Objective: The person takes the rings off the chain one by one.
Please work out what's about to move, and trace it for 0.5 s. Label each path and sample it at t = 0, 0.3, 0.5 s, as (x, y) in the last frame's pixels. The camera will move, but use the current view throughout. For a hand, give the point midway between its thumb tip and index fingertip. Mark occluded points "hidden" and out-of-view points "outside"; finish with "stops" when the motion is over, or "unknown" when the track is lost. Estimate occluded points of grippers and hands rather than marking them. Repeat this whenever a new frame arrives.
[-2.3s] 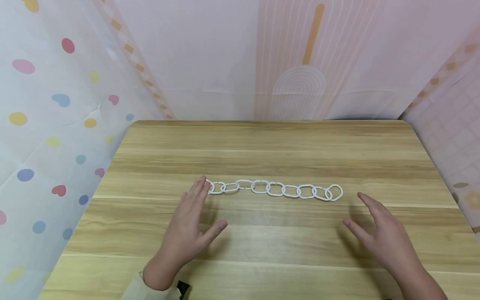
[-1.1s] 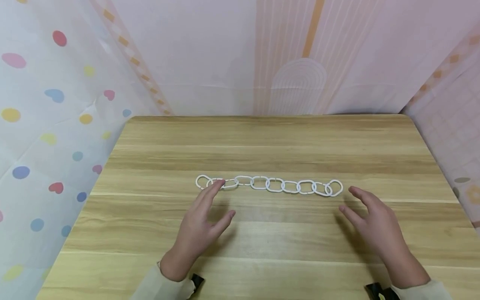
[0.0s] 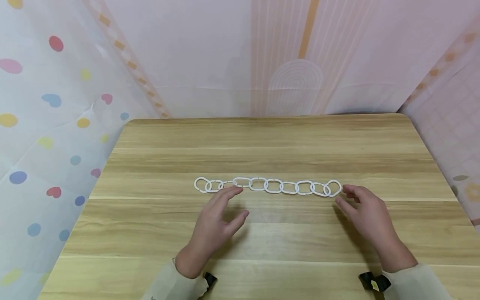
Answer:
left hand: (234, 200) (238, 201) (244, 200)

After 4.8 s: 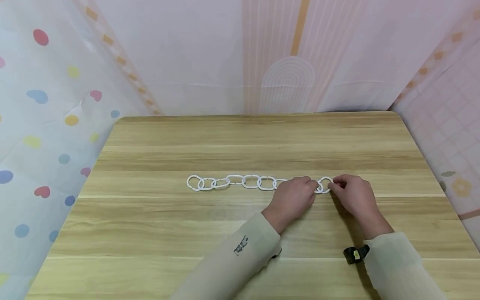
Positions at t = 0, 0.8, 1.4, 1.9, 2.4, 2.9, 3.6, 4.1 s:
white plastic ring: (325, 185) (326, 185) (325, 185) (325, 186) (326, 183) (324, 182) (319, 179) (314, 178)
white plastic ring: (317, 187) (318, 188) hidden hidden hidden hidden (308, 180) (301, 179)
left hand: (300, 190) (301, 189) (302, 189) (300, 189) (297, 186) (297, 186) (292, 182) (285, 178)
right hand: (318, 183) (318, 182) (318, 182) (319, 183) (319, 180) (318, 178) (313, 173) (306, 171)

